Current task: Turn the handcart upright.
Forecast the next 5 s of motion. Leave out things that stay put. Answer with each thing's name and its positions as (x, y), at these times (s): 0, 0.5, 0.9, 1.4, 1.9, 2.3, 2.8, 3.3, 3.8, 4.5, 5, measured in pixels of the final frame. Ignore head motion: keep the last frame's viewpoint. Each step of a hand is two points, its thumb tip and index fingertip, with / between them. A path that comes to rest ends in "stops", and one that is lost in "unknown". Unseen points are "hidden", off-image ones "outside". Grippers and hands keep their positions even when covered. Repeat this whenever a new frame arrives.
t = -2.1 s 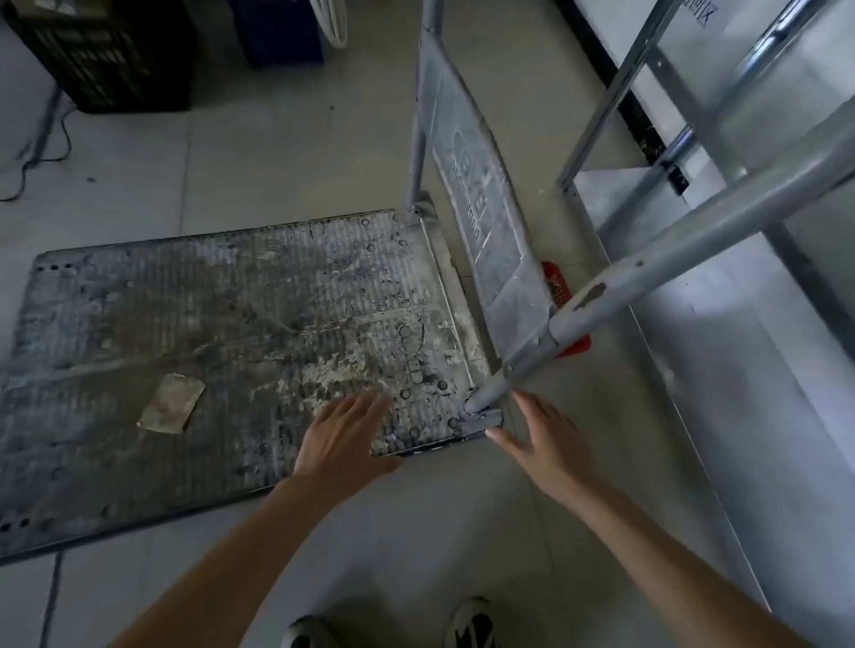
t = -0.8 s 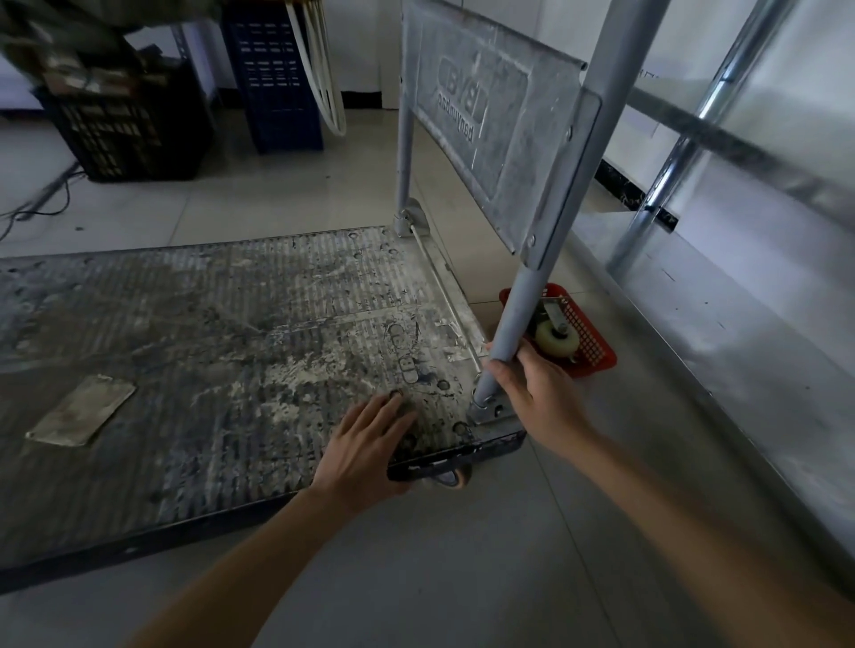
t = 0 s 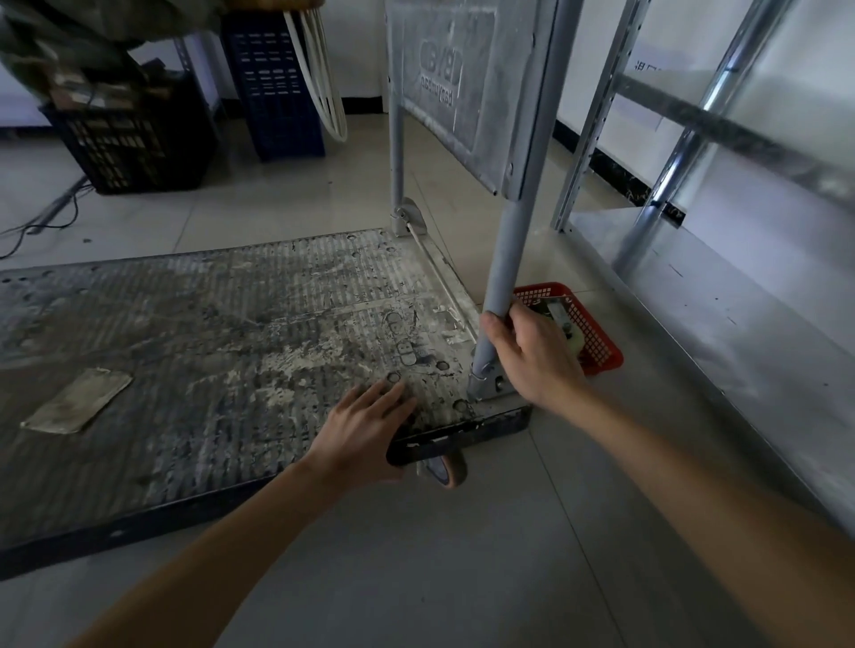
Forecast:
platform handcart with grey handle: (234, 354) (185, 278) (194, 255) (150, 191) (142, 174) (153, 167) (156, 148) (154, 137) (221, 147) (233, 147) (240, 141)
left hand: (394, 499)/(402, 417) (350, 318)/(365, 276) (359, 234)/(338, 222) (305, 124)/(295, 131) (304, 104)/(291, 107) (302, 80)/(294, 94) (311, 51)/(302, 72) (316, 36)/(304, 42) (320, 4)/(312, 13) outside outside/(316, 9)
right hand: (483, 314)/(495, 332) (439, 113)/(449, 157) (430, 67)/(442, 114) (405, 16)/(417, 77) (398, 13)/(413, 73) (396, 12)/(413, 64) (388, 40)/(404, 6) (388, 26)/outside (388, 16)/(396, 1) (375, 1)/(389, 9) outside

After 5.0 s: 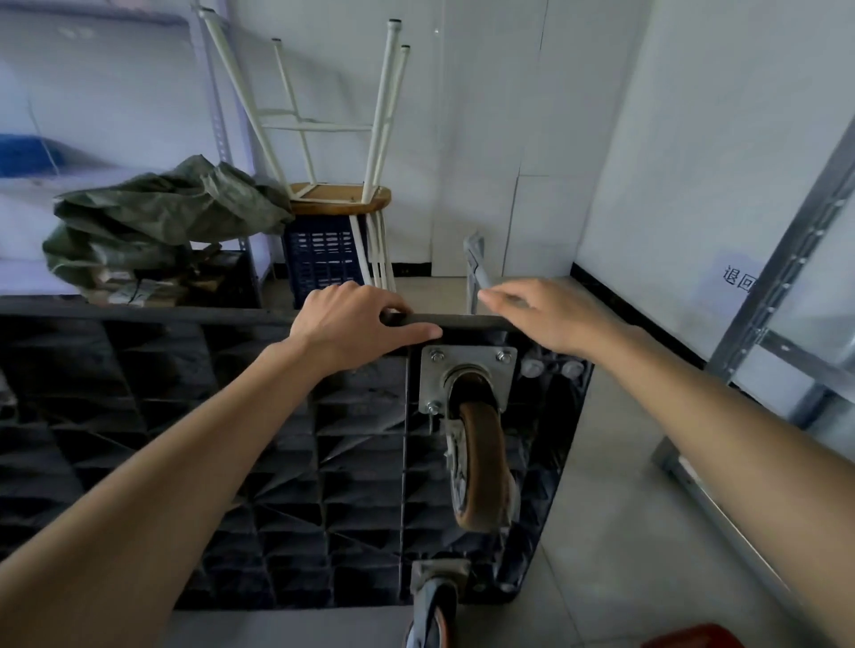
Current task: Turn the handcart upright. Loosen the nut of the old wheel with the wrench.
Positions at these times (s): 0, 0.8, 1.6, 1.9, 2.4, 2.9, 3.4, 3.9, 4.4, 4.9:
platform handcart with grey handle: (274, 468) (299, 470) (334, 497) (523, 509) stops
left hand: (442, 325)/(409, 316) (471, 318)/(432, 308) (544, 349)/(518, 299) (718, 415)/(680, 345) outside/(736, 561) outside/(699, 640) outside/(661, 635) outside/(664, 645) outside/(656, 638) (689, 635)/(671, 562)
right hand: (482, 293)/(482, 296) (520, 289)/(524, 310) (603, 354)/(598, 307) (727, 397)/(722, 343) outside/(800, 610) outside outside outside outside outside

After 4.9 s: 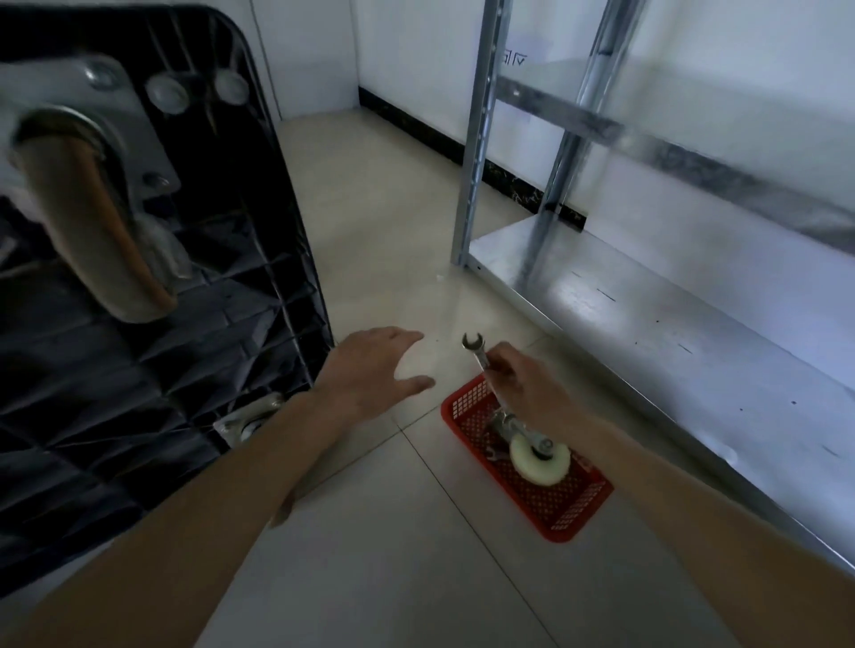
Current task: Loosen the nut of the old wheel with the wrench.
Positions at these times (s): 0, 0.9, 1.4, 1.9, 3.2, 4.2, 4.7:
silver open-end wrench: (497, 385) (251, 119) (218, 124) (213, 112) (138, 33) (112, 27) (229, 101)
left hand: (438, 375)/(424, 323) outside (32, 68)/outside (54, 64)/outside (9, 20)/outside (8, 28)/outside (34, 53)/outside
right hand: (485, 370)/(488, 376) (212, 113)/(207, 97) (185, 115)/(183, 105) (169, 111)/(203, 95) (94, 15)/outside outside (178, 93)/(213, 87)

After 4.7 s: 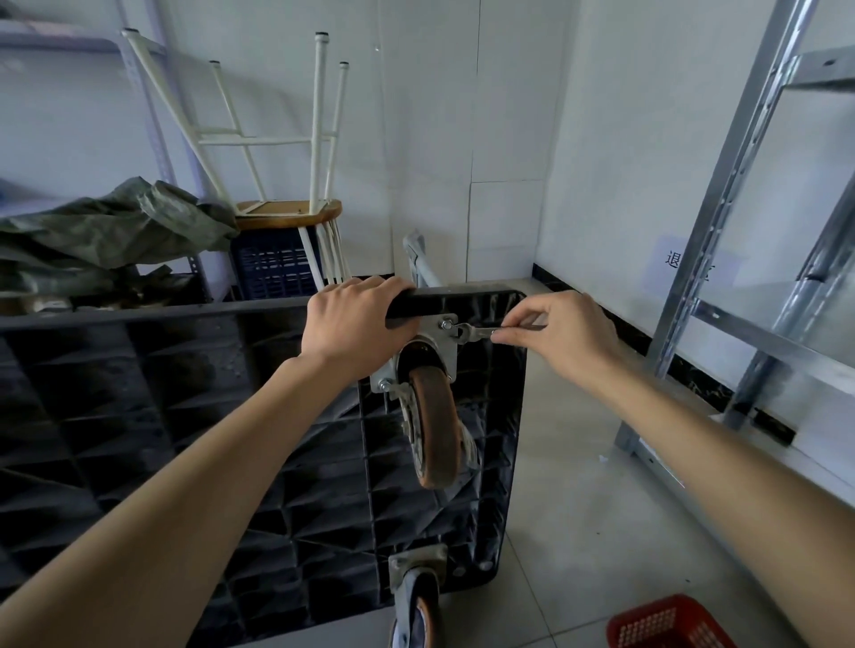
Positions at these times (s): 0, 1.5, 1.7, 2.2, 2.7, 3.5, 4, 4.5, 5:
silver open-end wrench: (500, 329) (468, 303) (474, 300) (497, 330) (492, 328) (480, 298) (491, 342) (482, 344) (470, 296)
left hand: (421, 312)/(410, 280) (423, 313)/(412, 282) (422, 311)/(411, 278) (424, 316)/(430, 287) (431, 322)/(455, 286) stops
right hand: (485, 335)/(504, 330) (459, 303)/(480, 284) (469, 308)/(487, 293) (485, 332)/(501, 326) (481, 328)/(497, 325) (473, 308)/(486, 293) (482, 340)/(490, 339) (477, 345)/(483, 344) (462, 300)/(477, 282)

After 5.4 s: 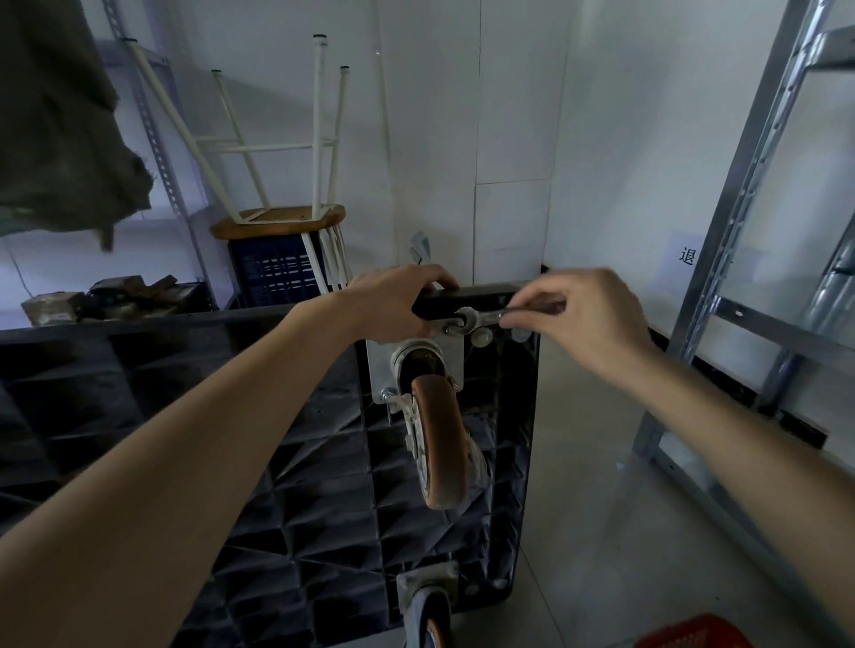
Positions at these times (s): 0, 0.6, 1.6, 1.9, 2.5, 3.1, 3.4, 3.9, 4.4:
silver open-end wrench: (505, 315) (497, 348) (475, 361) (487, 353) (486, 307) (468, 296) (504, 305) (519, 374) (507, 402)
right hand: (496, 320)/(506, 309) (492, 348)/(498, 345) (479, 369)/(482, 373) (487, 352)/(492, 356) (491, 312)/(507, 301) (465, 288)/(475, 271) (494, 317)/(507, 302) (516, 375)/(523, 376) (506, 404)/(513, 408)

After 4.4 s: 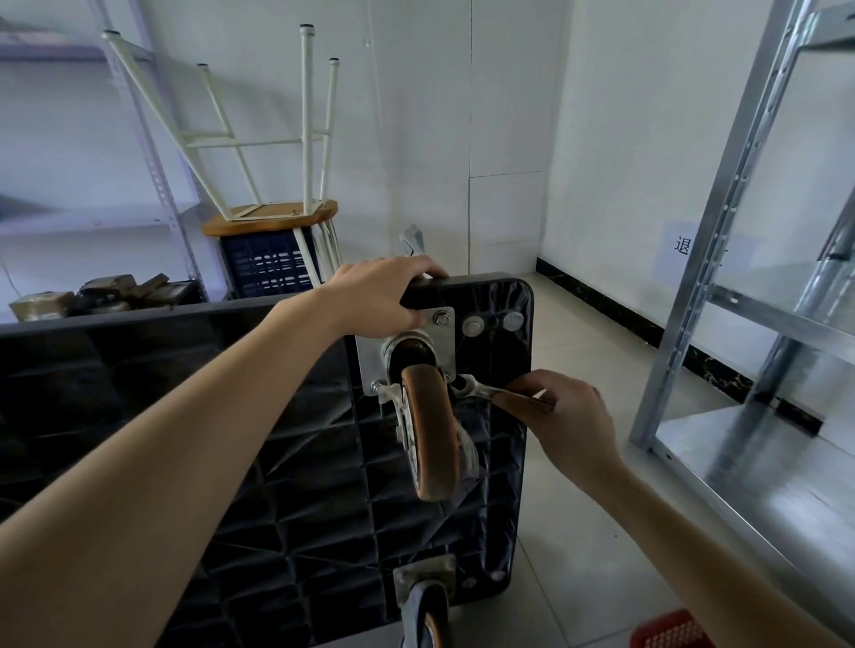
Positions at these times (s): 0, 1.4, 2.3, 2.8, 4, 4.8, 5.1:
silver open-end wrench: (500, 391) (484, 402) (482, 396) (484, 389) (500, 391) (487, 399) (488, 392)
right hand: (499, 393)/(506, 397) (482, 397)/(485, 404) (478, 392)/(479, 399) (481, 388)/(477, 389) (493, 391)/(492, 397) (485, 397)/(480, 398) (483, 390)/(476, 389)

